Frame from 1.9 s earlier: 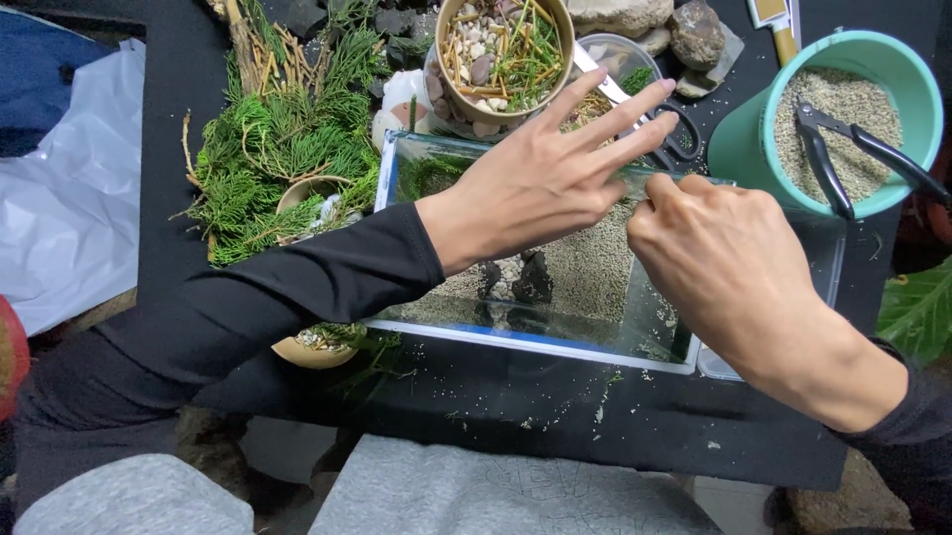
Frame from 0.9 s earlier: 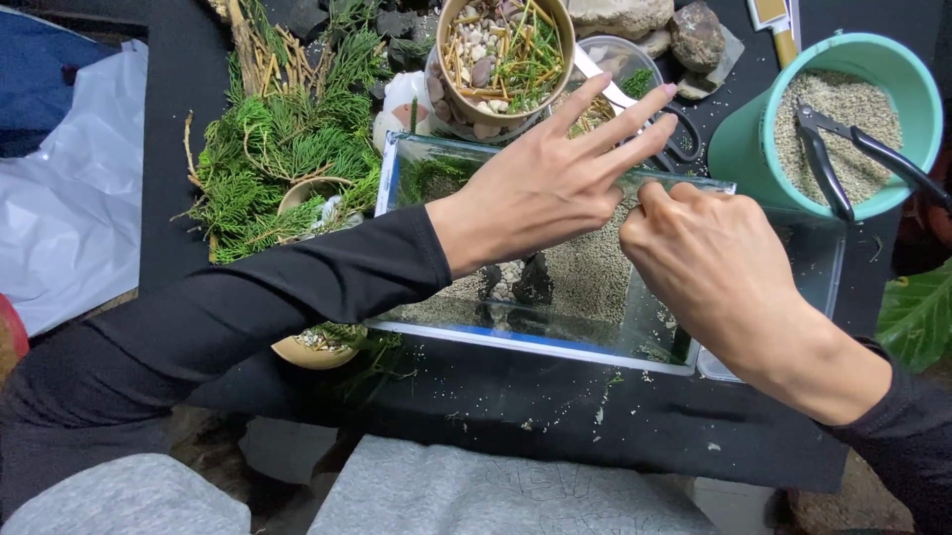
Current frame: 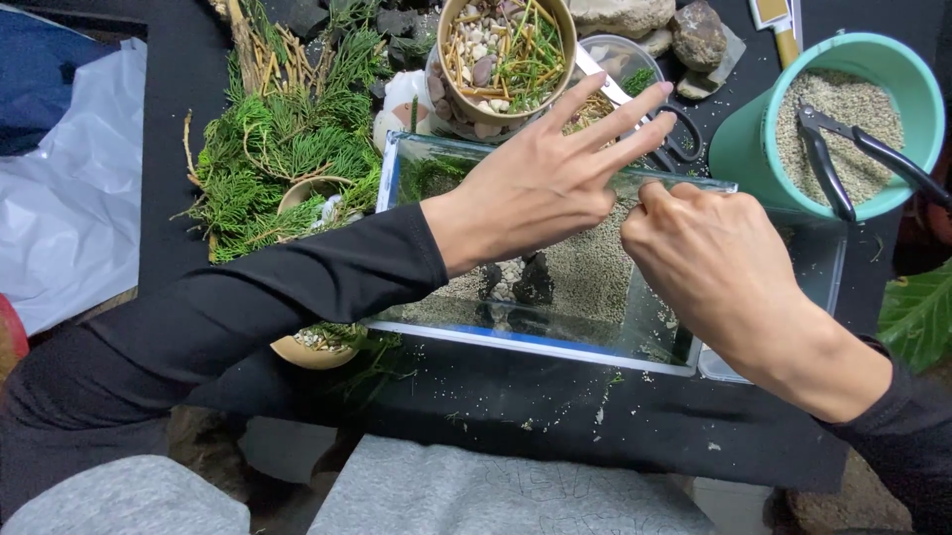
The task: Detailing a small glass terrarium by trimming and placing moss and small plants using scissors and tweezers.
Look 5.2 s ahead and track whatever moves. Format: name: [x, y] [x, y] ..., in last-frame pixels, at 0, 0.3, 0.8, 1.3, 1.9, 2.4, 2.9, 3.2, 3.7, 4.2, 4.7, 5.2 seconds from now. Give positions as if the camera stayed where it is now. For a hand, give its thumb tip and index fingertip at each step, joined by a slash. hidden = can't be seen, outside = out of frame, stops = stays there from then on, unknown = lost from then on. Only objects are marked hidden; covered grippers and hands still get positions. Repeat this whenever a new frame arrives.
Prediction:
left hand: [577, 178]/[572, 191] [578, 182]/[568, 196] [577, 188]/[565, 200] [573, 186]/[573, 197] [598, 172]/[655, 138] [598, 175]/[615, 168] [596, 174]/[603, 184] [597, 177]/[596, 191] [596, 175]/[590, 198] [596, 172]/[598, 186] [601, 171]/[617, 172] [609, 174]/[637, 170]

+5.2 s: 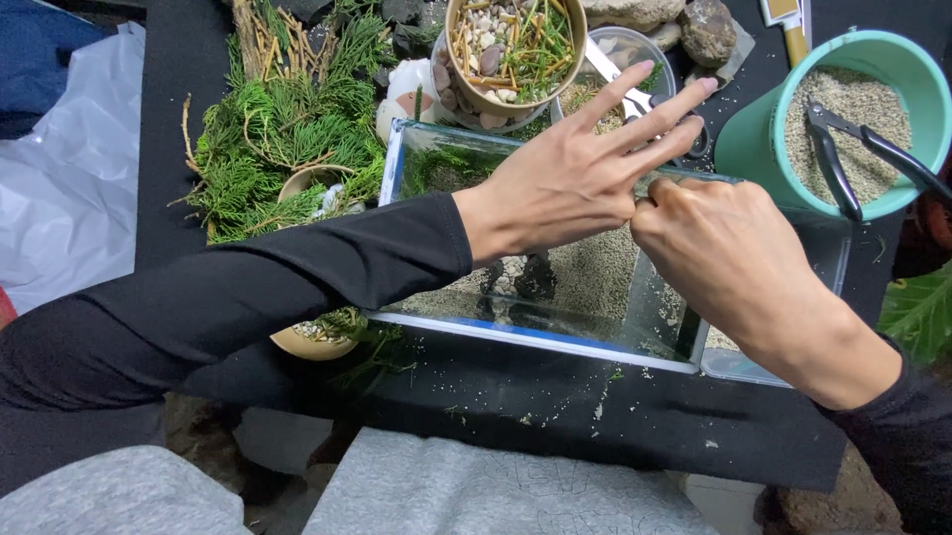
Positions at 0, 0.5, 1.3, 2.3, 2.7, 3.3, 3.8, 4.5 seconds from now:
left hand: [616, 169]/[644, 166] [612, 168]/[636, 160] [610, 164]/[596, 179] [598, 165]/[609, 182] [600, 170]/[615, 177] [591, 161]/[587, 181] [601, 170]/[601, 183] [590, 149]/[649, 171]
right hand: [677, 212]/[681, 237] [661, 215]/[682, 239] [651, 208]/[684, 245] [665, 199]/[673, 234] [666, 200]/[665, 227] [676, 207]/[675, 239] [695, 227]/[682, 240] [680, 218]/[675, 243]

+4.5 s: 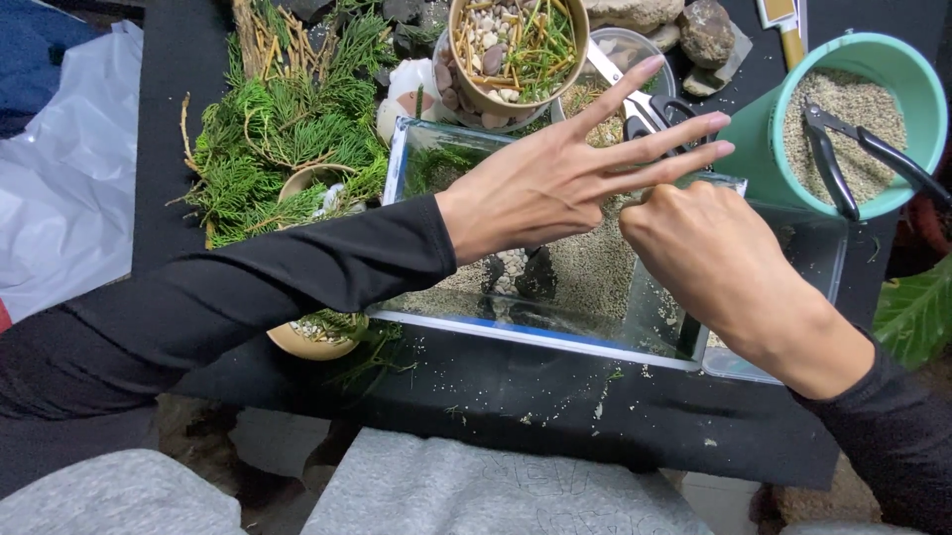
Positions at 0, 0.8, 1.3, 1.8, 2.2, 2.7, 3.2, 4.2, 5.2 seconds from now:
curved metal tweezers: hidden hidden hidden hidden hidden hidden hidden [782, 299] [730, 275]
left hand: [588, 147]/[647, 170] [603, 141]/[669, 146] [606, 146]/[639, 155] [616, 150]/[678, 150] [640, 154]/[741, 126] [627, 155]/[742, 134] [625, 154]/[714, 117] [308, 210]/[278, 191] [276, 159]/[262, 159]
right hand: [677, 216]/[672, 241] [693, 216]/[690, 246] [693, 224]/[689, 239] [704, 231]/[695, 245] [702, 233]/[688, 244] [699, 232]/[686, 252] [726, 227]/[718, 212] [787, 320]/[815, 296] [736, 296]/[759, 277]

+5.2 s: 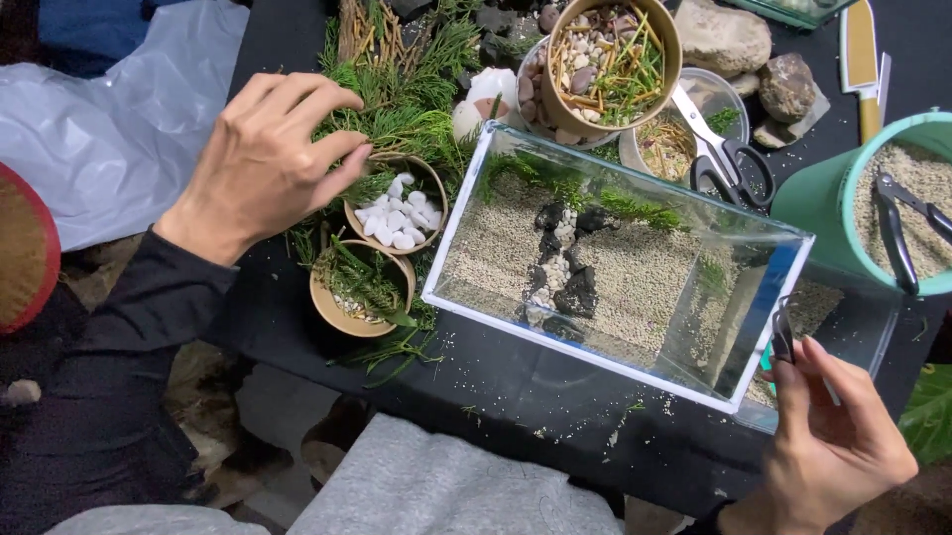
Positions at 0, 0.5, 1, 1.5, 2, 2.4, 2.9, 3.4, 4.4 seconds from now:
leafy green conifer cutting: hidden hidden hidden hidden [299, 132] [321, 107] [376, 72] hidden hidden
left hand: [362, 144]/[349, 142] [330, 153]/[318, 136] [341, 121]/[331, 111] [324, 173]/[300, 132] [314, 122]/[299, 93] [339, 73]/[330, 56] [361, 65]/[349, 16] [305, 138]/[260, 124] [309, 73]/[280, 60]

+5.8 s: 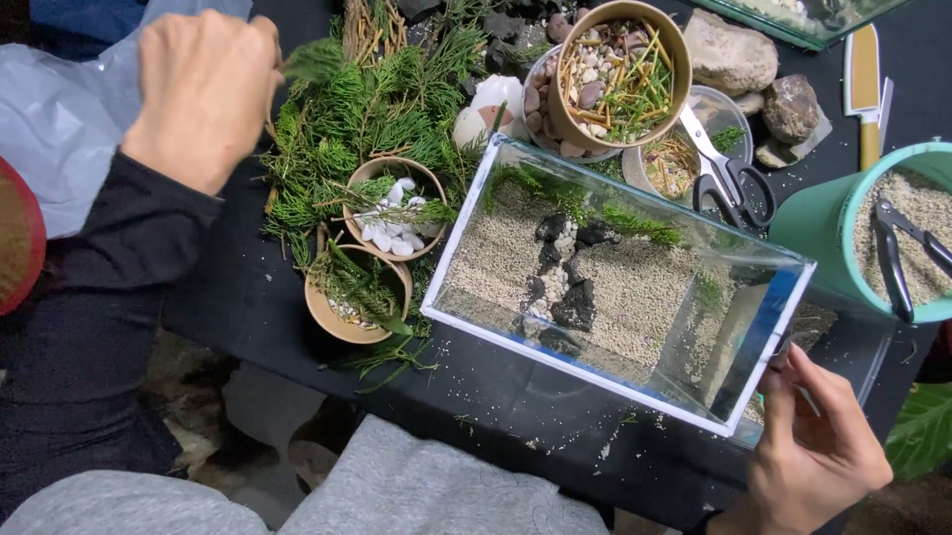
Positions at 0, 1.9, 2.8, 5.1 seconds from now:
curved metal tweezers: [781, 355] outside outside outside
dark green conifer sprig: [311, 62] [792, 74] [768, 112] [737, 144]
right hand: [778, 367]/[801, 344] [805, 87]/[810, 98] [929, 221]/outside unknown

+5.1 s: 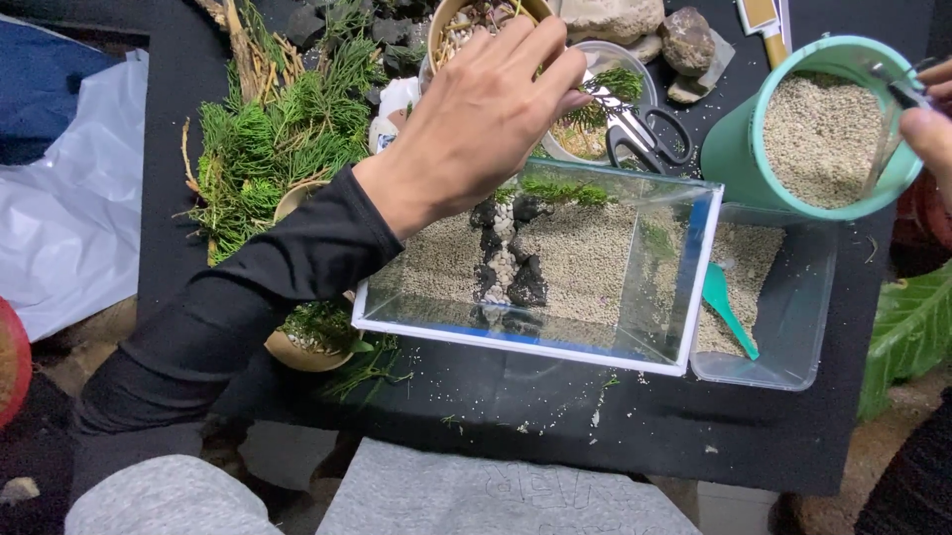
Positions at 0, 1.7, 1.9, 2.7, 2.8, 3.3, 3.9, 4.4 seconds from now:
black-handled cutting pliers: hidden [854, 91] [822, 100] [675, 141] [672, 138] [663, 129] [654, 126] [672, 114]

